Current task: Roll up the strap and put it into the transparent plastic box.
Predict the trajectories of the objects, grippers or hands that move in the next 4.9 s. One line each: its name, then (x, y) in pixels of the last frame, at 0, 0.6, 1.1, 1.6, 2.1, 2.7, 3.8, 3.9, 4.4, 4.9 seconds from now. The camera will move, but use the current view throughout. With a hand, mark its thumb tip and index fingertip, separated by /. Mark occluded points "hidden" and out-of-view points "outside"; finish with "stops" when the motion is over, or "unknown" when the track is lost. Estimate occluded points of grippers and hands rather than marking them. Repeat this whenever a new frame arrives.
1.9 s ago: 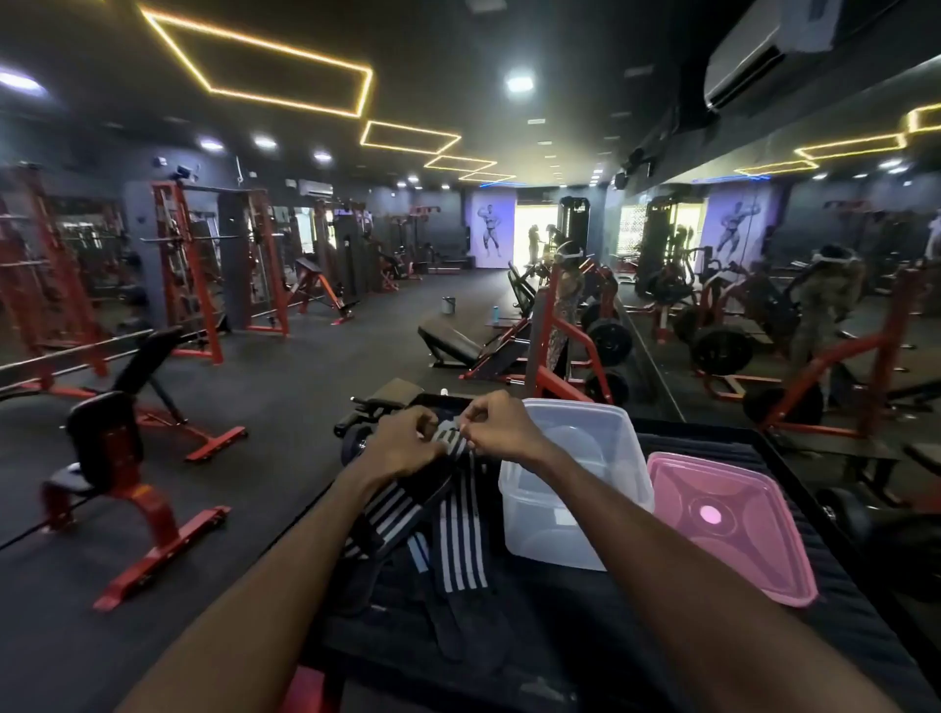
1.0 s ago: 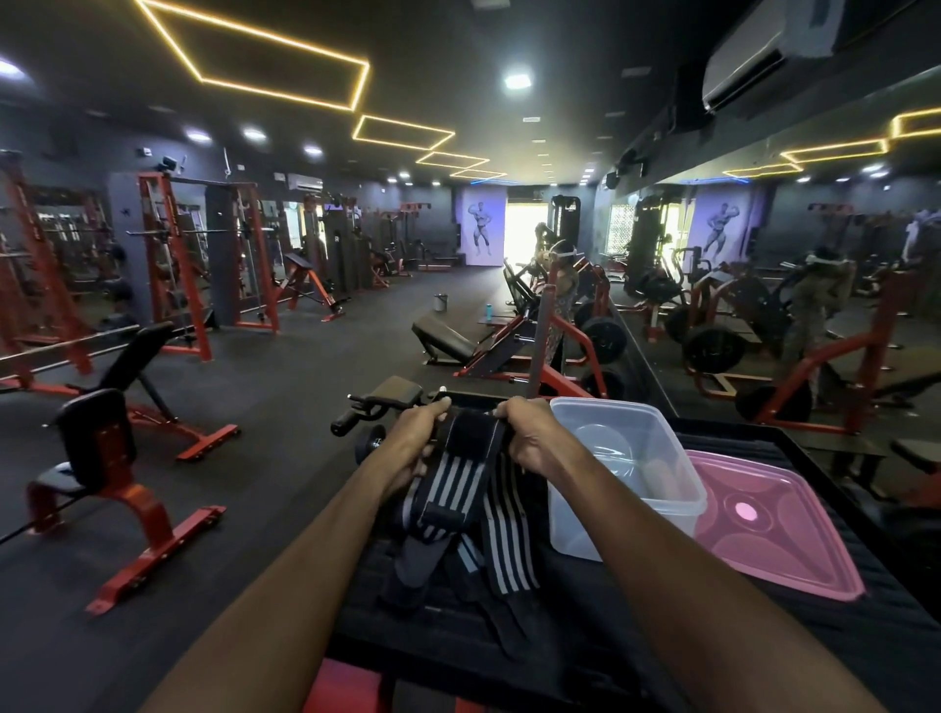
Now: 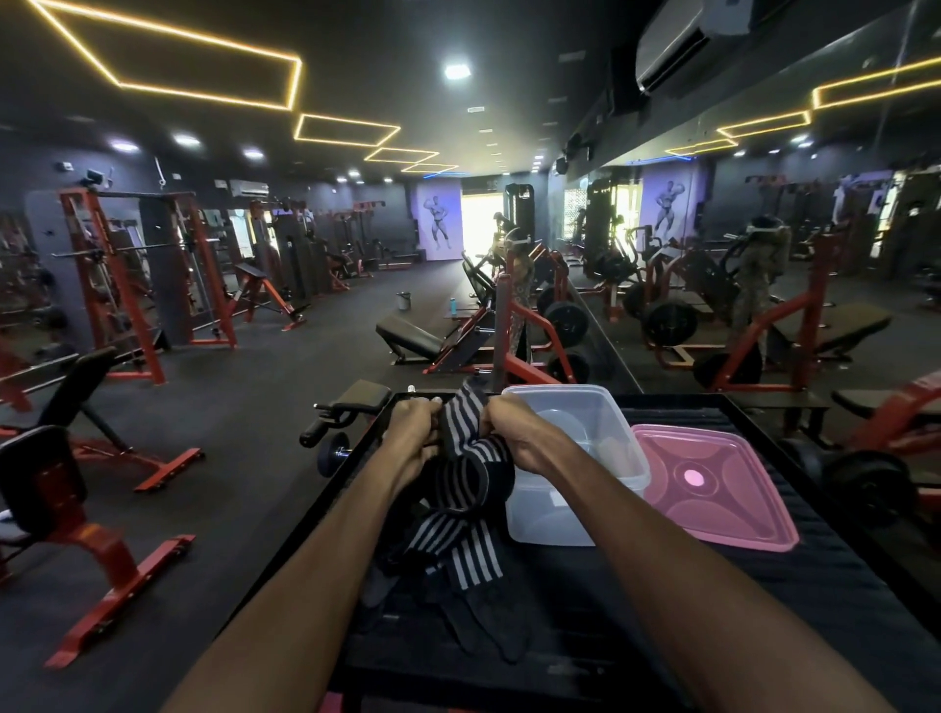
black strap with four grey stripes: (470, 463) (500, 464) (517, 468) (513, 477) (521, 483) (502, 496) (670, 422) (702, 433) (795, 530) (776, 512)
black strap with four grey stripes: (473, 556) (456, 500) (458, 498) (457, 502) (455, 492) (470, 499) (695, 523) (735, 536) (786, 573) (822, 581)
left hand: (439, 406)/(449, 407) (447, 418)/(448, 397) (462, 432)/(445, 419) (459, 417)/(464, 407) (443, 406)/(433, 418) (466, 373)/(462, 385) (653, 410)/(646, 423) (681, 420)/(676, 437) (699, 486)/(686, 468) (730, 417)/(731, 434)
right hand: (484, 431)/(469, 421) (496, 419)/(480, 410) (506, 412)/(490, 416) (501, 433)/(489, 419) (518, 438)/(498, 421) (475, 419)/(470, 404) (677, 356)/(663, 363) (700, 361)/(693, 369) (779, 399)/(788, 428) (759, 437)/(753, 434)

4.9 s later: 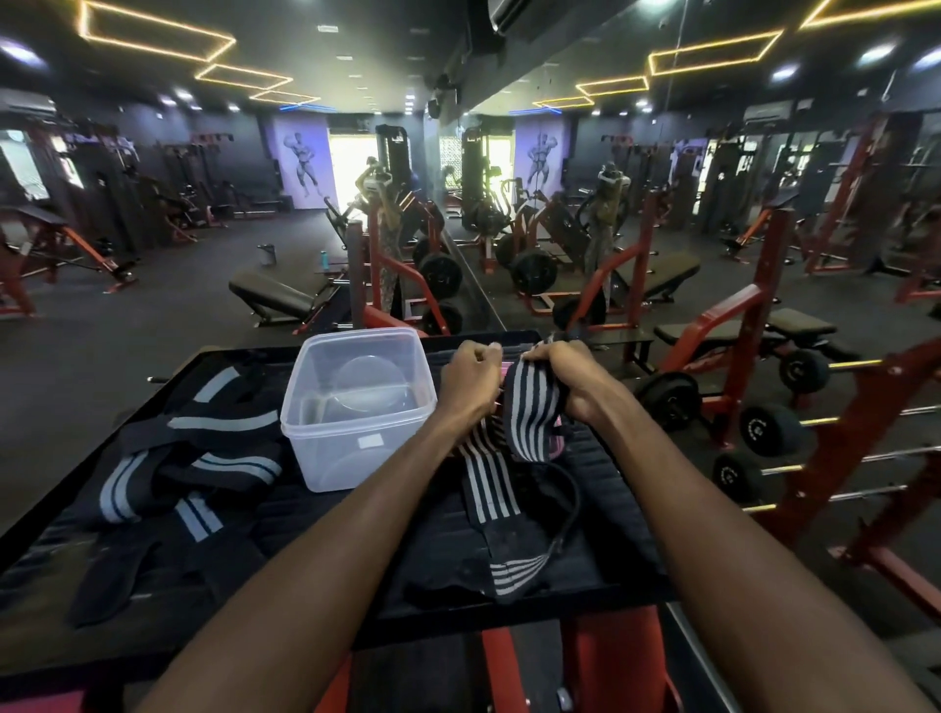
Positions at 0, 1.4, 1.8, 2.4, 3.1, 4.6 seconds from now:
black strap with four grey stripes: (535, 426) (542, 409) (518, 418) (517, 477) (492, 489) (484, 492)
black strap with four grey stripes: (488, 478) (554, 486) stops
left hand: (497, 345)/(501, 361) (570, 437)/(556, 464) (512, 366)/(527, 377) (486, 501)/(512, 518) (510, 423)/(524, 424) (500, 391)/(502, 382)
right hand: (527, 362)/(522, 360) (558, 342)/(560, 340) (565, 348)/(571, 353) (507, 399)/(503, 396) (508, 390)/(509, 381) (512, 399)/(512, 392)

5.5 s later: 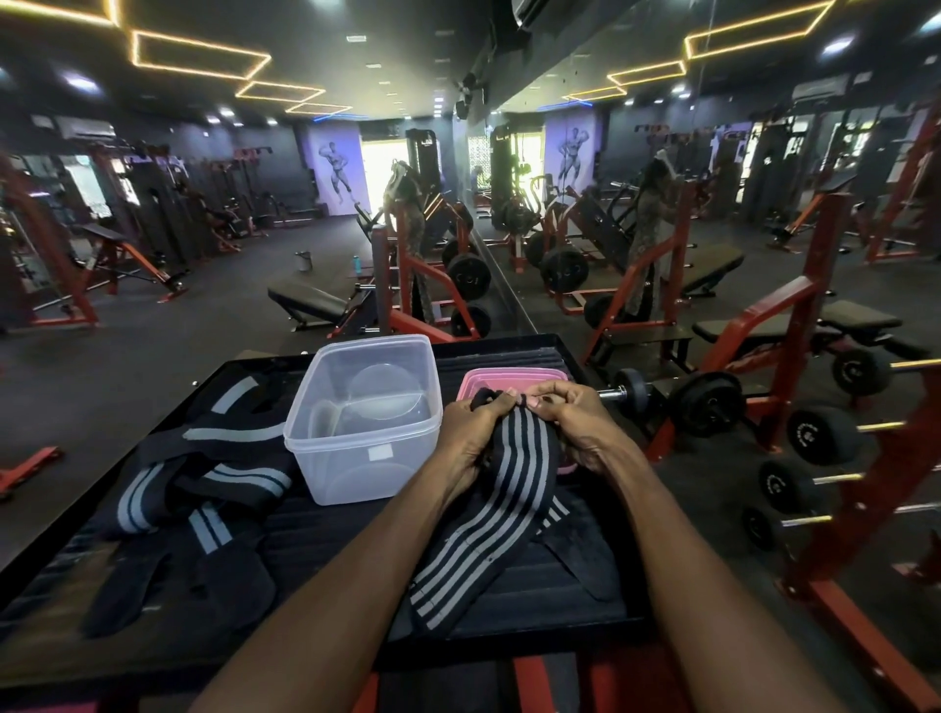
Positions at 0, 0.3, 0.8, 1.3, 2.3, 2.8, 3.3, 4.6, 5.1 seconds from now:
black strap with four grey stripes: (496, 512) (496, 508) (501, 513) (515, 515) (526, 512) (511, 512) (507, 517) (521, 512) (522, 509)
left hand: (516, 398)/(512, 407) (515, 406)/(513, 400) (513, 405)/(504, 399) (516, 408)/(510, 400) (523, 431)/(515, 420) (510, 435)/(503, 426) (493, 440)/(486, 434) (495, 430)/(497, 447) (507, 444)/(494, 441)
right hand: (525, 405)/(525, 400) (524, 408)/(523, 397) (523, 410)/(519, 405) (518, 409)/(515, 406) (524, 421)/(517, 429) (521, 421)/(511, 428) (506, 433)/(497, 431) (508, 454)/(500, 435) (512, 455)/(504, 436)

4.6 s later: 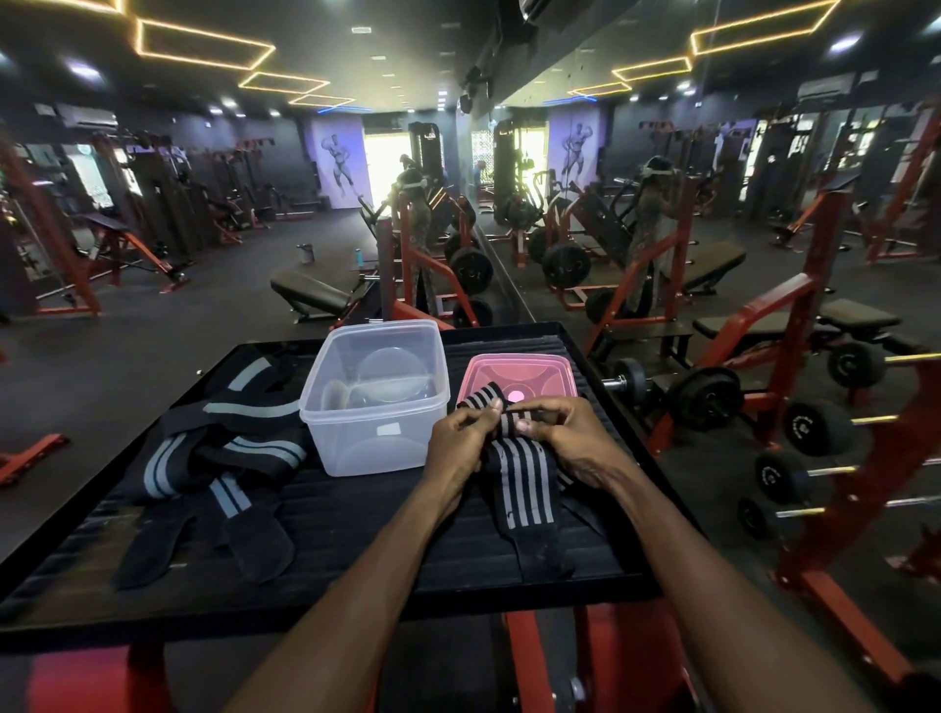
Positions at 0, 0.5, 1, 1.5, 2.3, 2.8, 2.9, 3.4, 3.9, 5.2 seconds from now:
black strap with four grey stripes: (525, 482) (526, 480) (523, 473) (519, 454) (503, 439) (507, 430) (504, 425) (495, 422) (500, 426) (479, 463)
black strap with four grey stripes: (565, 479) (565, 479) (565, 479) (565, 479) (565, 479) (565, 479) (565, 479) (565, 479) (565, 479) (524, 450)
left hand: (501, 406)/(503, 422) (512, 419)/(500, 417) (505, 415)/(502, 420) (506, 420)/(498, 420) (506, 434)/(499, 409) (506, 426)/(498, 413) (506, 428)/(500, 410) (507, 432)/(501, 405) (500, 431)/(490, 403) (480, 456)/(462, 442)

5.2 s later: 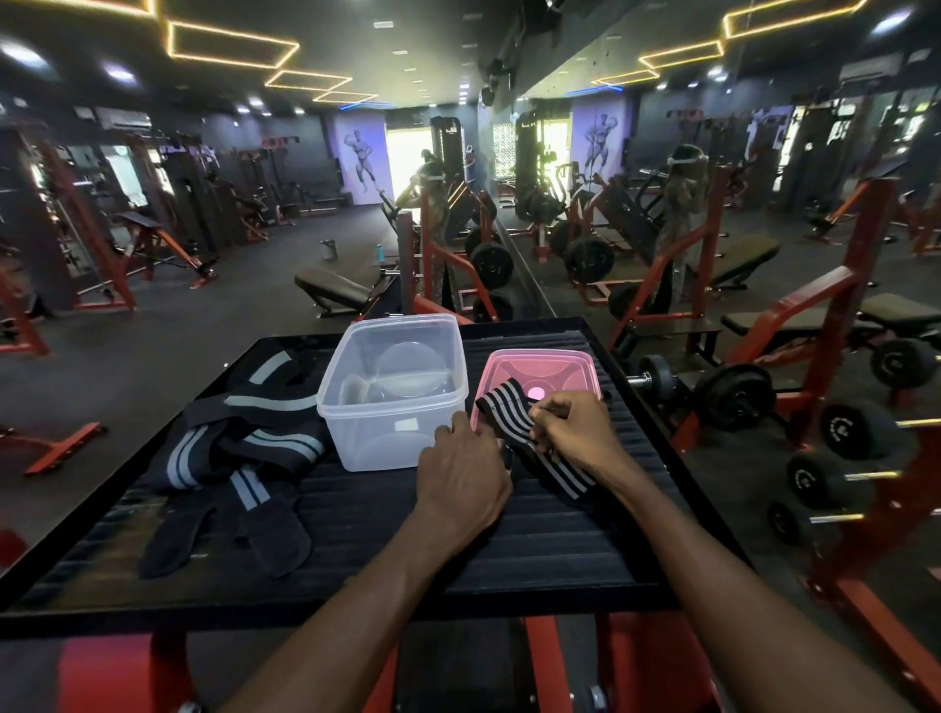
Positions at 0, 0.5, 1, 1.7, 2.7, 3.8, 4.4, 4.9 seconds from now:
black strap with four grey stripes: (544, 450) (540, 452) (543, 435) (633, 473) (595, 511) (581, 450) (563, 471) (585, 486)
left hand: (498, 454)/(480, 440) (496, 447)/(486, 431) (499, 444)/(513, 387) (552, 429)/(583, 394) (556, 382)/(577, 397) (543, 412)/(554, 417) (599, 428)/(620, 432) (535, 353)/(546, 368)
right hand: (537, 414)/(529, 421) (525, 427)/(540, 421) (536, 390)/(540, 381) (592, 386)/(578, 395) (590, 372)/(595, 393) (588, 331)/(603, 325) (576, 322)/(580, 319) (555, 369)/(564, 372)

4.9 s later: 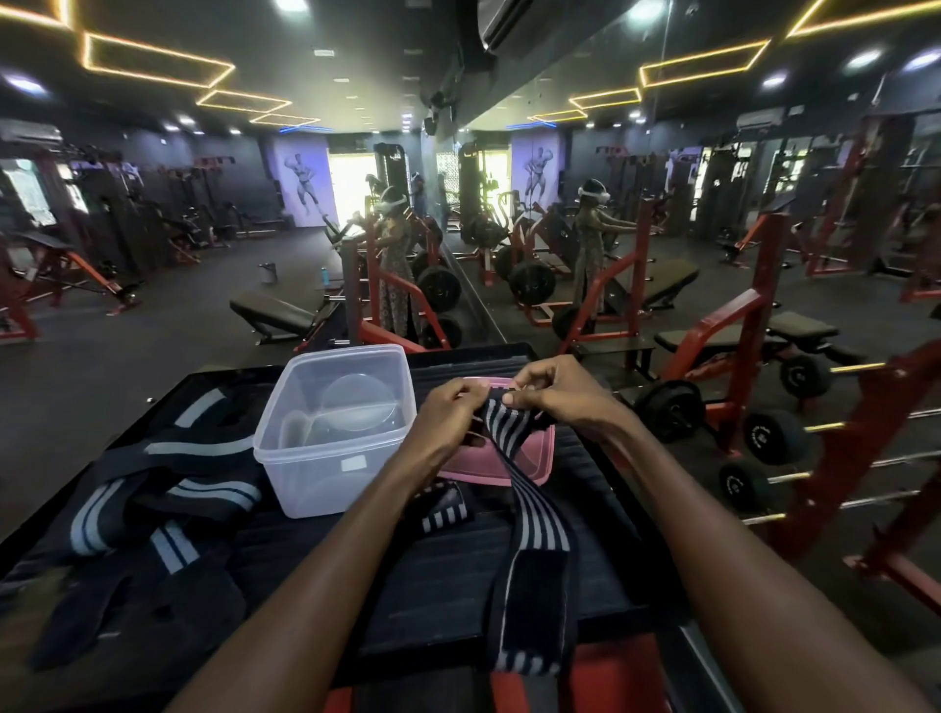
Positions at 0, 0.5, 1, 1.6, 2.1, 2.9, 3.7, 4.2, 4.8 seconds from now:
black strap with four grey stripes: (537, 522) (507, 522) (502, 530) (503, 529) (505, 534) (515, 532) (520, 534) (524, 526) (511, 515)
left hand: (484, 384)/(495, 399) (523, 434)/(532, 433) (487, 381)/(489, 385) (491, 400)/(492, 392) (495, 401)/(499, 399) (499, 399)/(502, 399) (497, 393)/(500, 401) (490, 400)/(498, 403) (494, 403)/(499, 398)
right hand: (504, 400)/(513, 402) (511, 374)/(513, 379) (501, 386)/(496, 391) (502, 396)/(496, 392) (504, 406)/(503, 399) stops

